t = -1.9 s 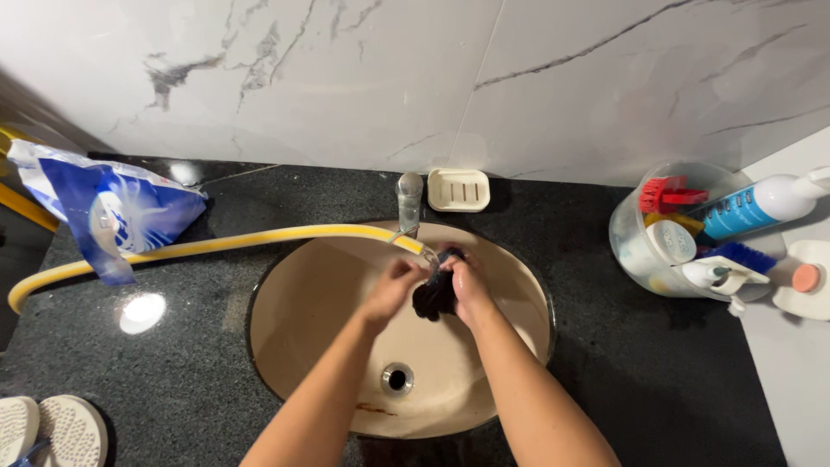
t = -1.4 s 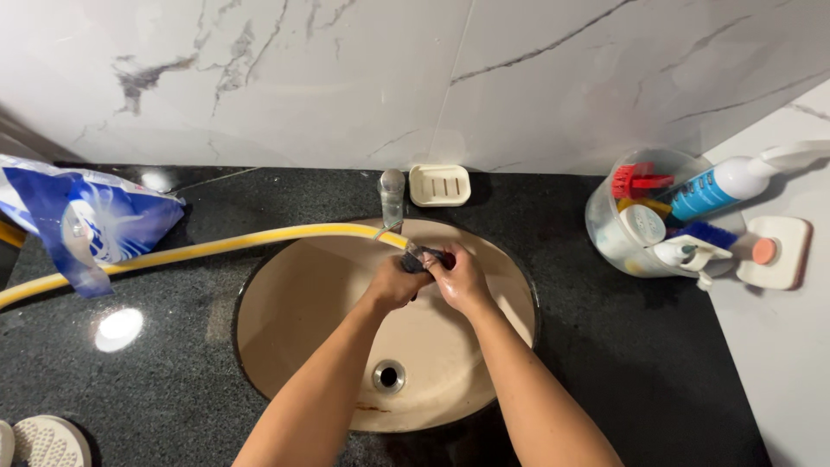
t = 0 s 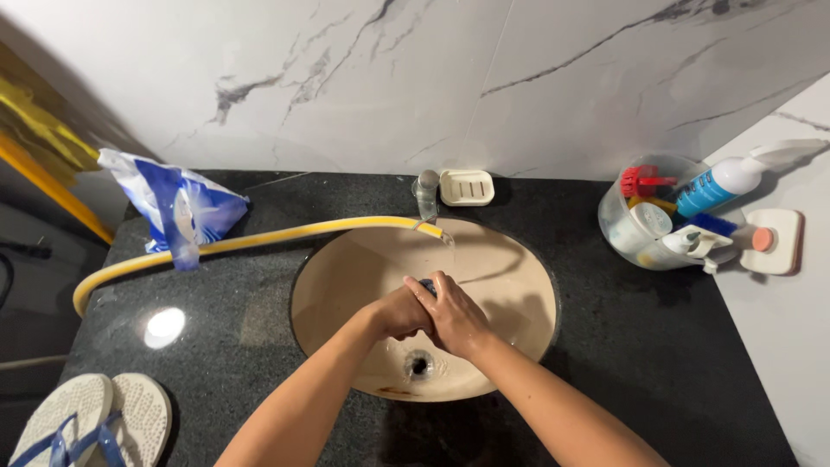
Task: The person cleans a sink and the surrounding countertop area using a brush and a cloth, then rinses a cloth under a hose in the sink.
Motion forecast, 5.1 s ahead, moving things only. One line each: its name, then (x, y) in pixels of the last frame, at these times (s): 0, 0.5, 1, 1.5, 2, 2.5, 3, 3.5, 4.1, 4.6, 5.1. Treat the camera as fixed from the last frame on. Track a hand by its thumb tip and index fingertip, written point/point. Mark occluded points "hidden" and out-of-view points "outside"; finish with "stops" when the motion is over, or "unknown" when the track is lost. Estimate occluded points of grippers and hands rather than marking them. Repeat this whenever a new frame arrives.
dark gray cloth: (427, 288) (432, 302) (439, 307) (425, 316) outside outside outside outside outside (30, 345) (20, 338)
blue and white detergent bag: (178, 208) (178, 208) (178, 208) (178, 208) (178, 208) (178, 208) (178, 208) (178, 208) (185, 207) (236, 210) (234, 216)
left hand: (436, 335)/(429, 323) (423, 315)/(423, 309) (429, 307)/(427, 312) (422, 334)/(413, 325) outside outside outside outside outside/(30, 325) (13, 307)/(61, 315) outside/(50, 307)
right hand: (430, 323)/(410, 279) (437, 305)/(437, 303) (447, 313)/(449, 311) (435, 333)/(415, 305) outside outside (93, 329)/(128, 335) (128, 312)/(130, 319) (218, 192)/(217, 182) (235, 238)/(242, 222) (242, 223)/(251, 219)

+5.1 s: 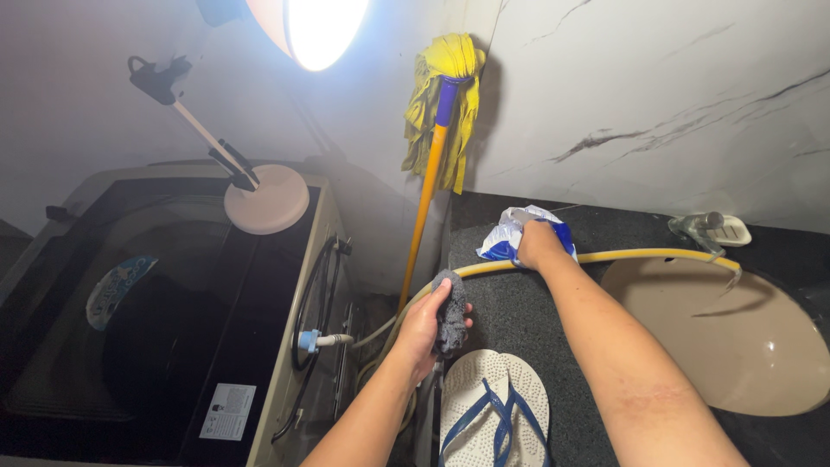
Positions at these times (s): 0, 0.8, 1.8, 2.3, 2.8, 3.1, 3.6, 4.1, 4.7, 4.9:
dark gray cloth: (450, 313) (548, 301) (761, 329) (753, 324) (767, 328) (740, 316) (703, 304) (707, 319) (709, 330) (706, 333)
left hand: (446, 281)/(462, 292) (538, 273)/(546, 283) (725, 307)/(738, 310) (757, 316)/(756, 316) (767, 315)/(762, 318) (728, 303)/(720, 305) (677, 279)/(677, 284) (682, 292)/(694, 303) (693, 310)/(691, 305) (692, 304)/(686, 316)
right hand: (522, 241)/(524, 238) (629, 244)/(625, 234) (799, 348)/(780, 321) (766, 327)/(766, 309) (768, 311)/(749, 303) (745, 306)/(730, 304) (710, 296)/(700, 297) (713, 301)/(703, 309) (714, 297)/(697, 303) (710, 309)/(693, 315)

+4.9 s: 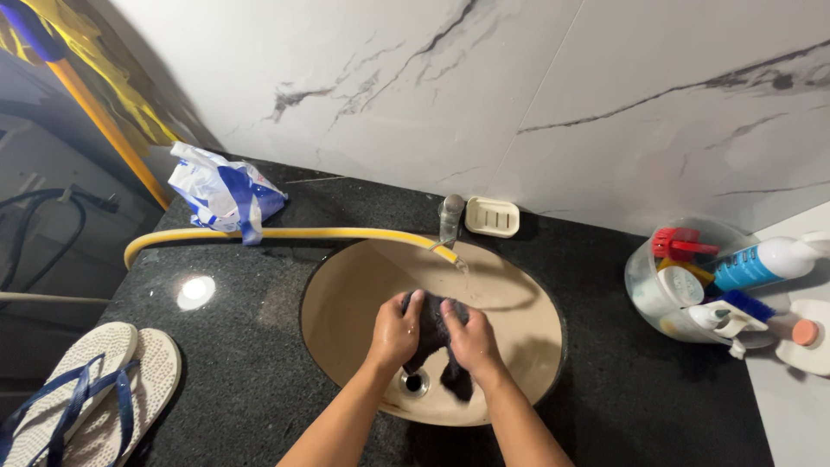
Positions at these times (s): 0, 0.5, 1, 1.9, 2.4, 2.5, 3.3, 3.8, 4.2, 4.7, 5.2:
dark gray cloth: (434, 331) (413, 314) (264, 282) (207, 257) (244, 247) (261, 255) (433, 316) (440, 308) (427, 311) (425, 308) (447, 318)
blue and white detergent bag: (226, 192) (226, 192) (226, 192) (256, 192) (224, 188) stops
left hand: (422, 297)/(423, 310) (421, 302)/(419, 292) (235, 262)/(250, 261) (170, 240)/(201, 228) (219, 239)/(252, 232) (247, 241)/(282, 240) (418, 294)/(437, 295) (433, 291)/(443, 291) (432, 311)/(438, 308) (422, 291)/(428, 292) (439, 304)/(457, 315)
right hand: (442, 304)/(437, 310) (421, 311)/(416, 297) (238, 189)/(233, 181) (259, 207)/(254, 207) (236, 271)/(228, 262) (253, 304)/(247, 279) (479, 268)/(470, 269) (459, 295)/(459, 298) (446, 309)/(448, 304) (441, 321)/(441, 314) (468, 275)/(454, 304)

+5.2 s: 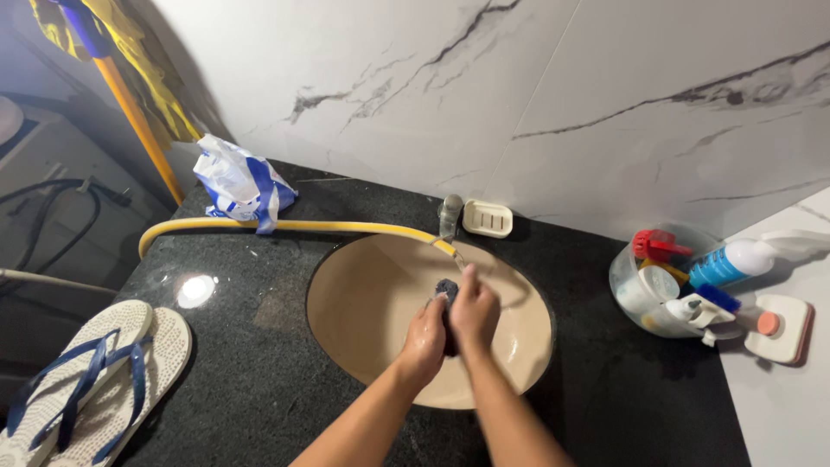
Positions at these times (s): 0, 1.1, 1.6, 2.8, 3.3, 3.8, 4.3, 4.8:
dark gray cloth: (446, 309) (463, 328) (470, 316) (491, 322) (515, 318) (473, 310) (478, 301) (479, 322)
left hand: (439, 296)/(455, 308) (459, 306)/(465, 314) (464, 287)/(468, 298) (471, 295)/(472, 297) (491, 294)/(486, 291) (455, 283)/(471, 301) (469, 282)/(486, 300) (479, 294)/(482, 281)
right hand: (467, 267)/(453, 297) (477, 287)/(470, 305) (482, 294)/(473, 296) (514, 303)/(514, 302) (533, 305)/(536, 300) (501, 299)/(475, 314) (463, 308)/(467, 336) (487, 298)/(477, 305)

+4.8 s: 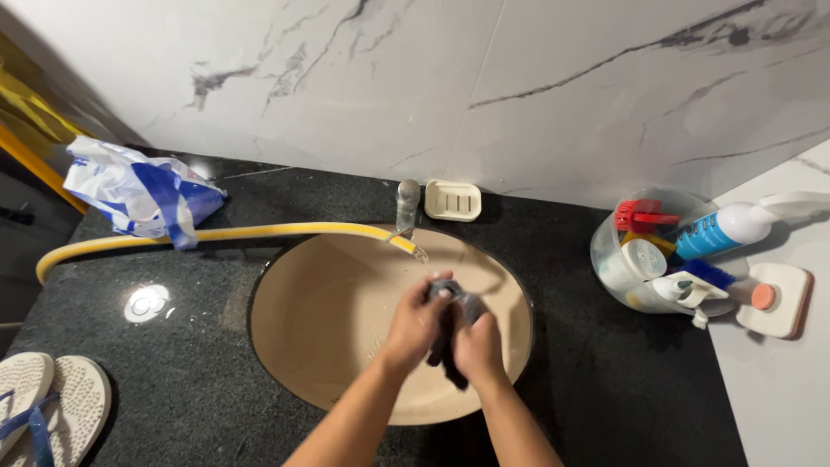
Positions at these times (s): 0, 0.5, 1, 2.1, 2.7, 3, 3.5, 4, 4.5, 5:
dark gray cloth: (450, 324) (452, 314) (423, 296) (429, 281) (434, 286) (452, 287) (448, 275) (430, 287) stops
left hand: (448, 293)/(451, 277) (445, 274)/(450, 286) (410, 255)/(414, 260) (425, 261)/(429, 269) (430, 279)/(434, 270) (419, 285)/(423, 286) (429, 265)/(430, 273) (427, 261)/(433, 257) (428, 290)/(423, 257) (449, 301)/(444, 283)
right hand: (457, 298)/(448, 304) (466, 284)/(451, 300) (427, 263)/(422, 279) (435, 276)/(434, 271) (449, 268)/(450, 268) (467, 254)/(466, 258) (458, 278)/(460, 271) (440, 274)/(435, 270) (438, 276)/(436, 266) (420, 254)/(422, 269)

